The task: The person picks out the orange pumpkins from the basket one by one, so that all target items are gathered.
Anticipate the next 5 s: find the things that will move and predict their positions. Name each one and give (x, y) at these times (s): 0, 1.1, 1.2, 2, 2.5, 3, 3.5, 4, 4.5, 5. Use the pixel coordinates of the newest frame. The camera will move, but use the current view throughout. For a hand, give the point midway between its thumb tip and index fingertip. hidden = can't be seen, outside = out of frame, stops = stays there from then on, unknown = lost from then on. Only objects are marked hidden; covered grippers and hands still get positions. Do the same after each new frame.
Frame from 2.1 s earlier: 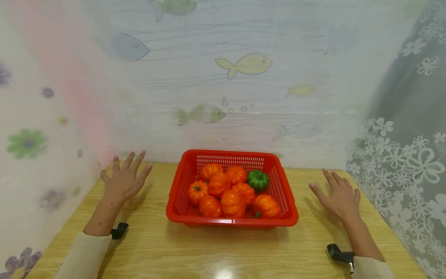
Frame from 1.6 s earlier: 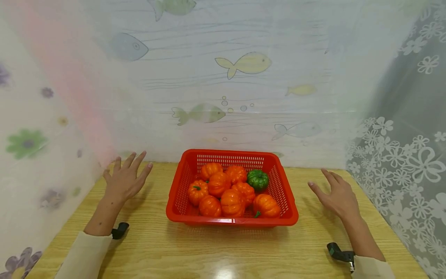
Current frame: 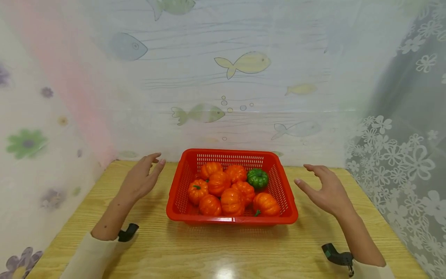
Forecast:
small orange pumpkin: (266, 205) (266, 205) (266, 205) (266, 205) (266, 205) (266, 205) (266, 205) (266, 205) (266, 200) (269, 188)
left hand: (160, 158) (176, 163) (177, 164) stops
right hand: (298, 174) (279, 181) (277, 183) (262, 193) (260, 198) (260, 202) (263, 205) (263, 205) (265, 199) (268, 188)

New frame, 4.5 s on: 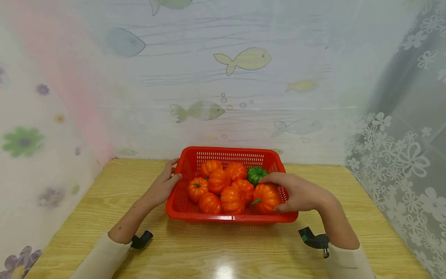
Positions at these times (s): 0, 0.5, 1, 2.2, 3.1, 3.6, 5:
small orange pumpkin: (266, 198) (269, 187) (275, 173) (296, 160) (295, 171) (294, 172) hidden
right hand: (265, 197) (268, 186) (274, 173) (299, 159) (296, 171) (297, 170) (261, 168)

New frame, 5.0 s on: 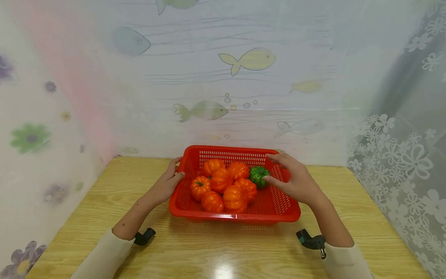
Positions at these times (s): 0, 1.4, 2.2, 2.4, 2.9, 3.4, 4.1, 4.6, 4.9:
small orange pumpkin: (235, 199) (236, 199) (242, 198) (246, 193) (263, 176) (282, 166) (303, 160) (316, 163) (321, 167)
right hand: (263, 168) (229, 200) (238, 196) (242, 190) (262, 174) (280, 166) (301, 158) (316, 160) (321, 165)

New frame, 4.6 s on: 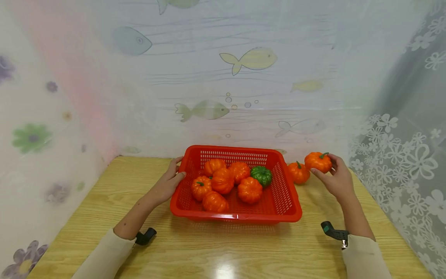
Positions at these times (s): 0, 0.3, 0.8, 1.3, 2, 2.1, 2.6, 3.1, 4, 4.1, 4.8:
small orange pumpkin: (318, 163) (323, 167) (324, 174) stops
right hand: (318, 160) (323, 165) (325, 173) (326, 173) (314, 155) (309, 155) (281, 162) (251, 176) (245, 194) (246, 194) (250, 191)

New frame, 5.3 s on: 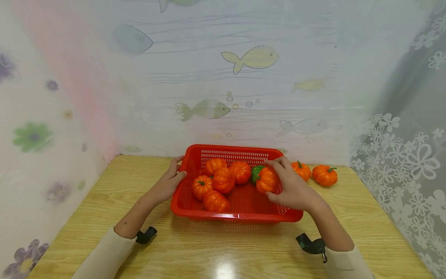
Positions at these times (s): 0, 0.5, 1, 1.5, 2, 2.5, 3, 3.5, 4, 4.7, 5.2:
small orange pumpkin: (268, 181) (282, 172) (300, 162) (313, 156) (329, 156) (343, 159) (352, 165) (350, 174) (348, 178) stops
right hand: (263, 178) (279, 172) (296, 163) (311, 156) (329, 154) (344, 157) (353, 165) (352, 174) (347, 180) (344, 168) (328, 155)

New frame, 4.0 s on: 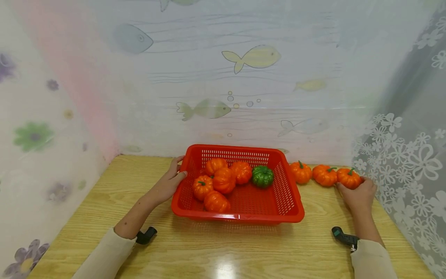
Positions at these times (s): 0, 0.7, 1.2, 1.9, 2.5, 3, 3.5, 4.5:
right hand: (349, 181) (346, 168) (329, 155) (290, 157) (253, 170) (234, 179) (221, 180) (220, 181)

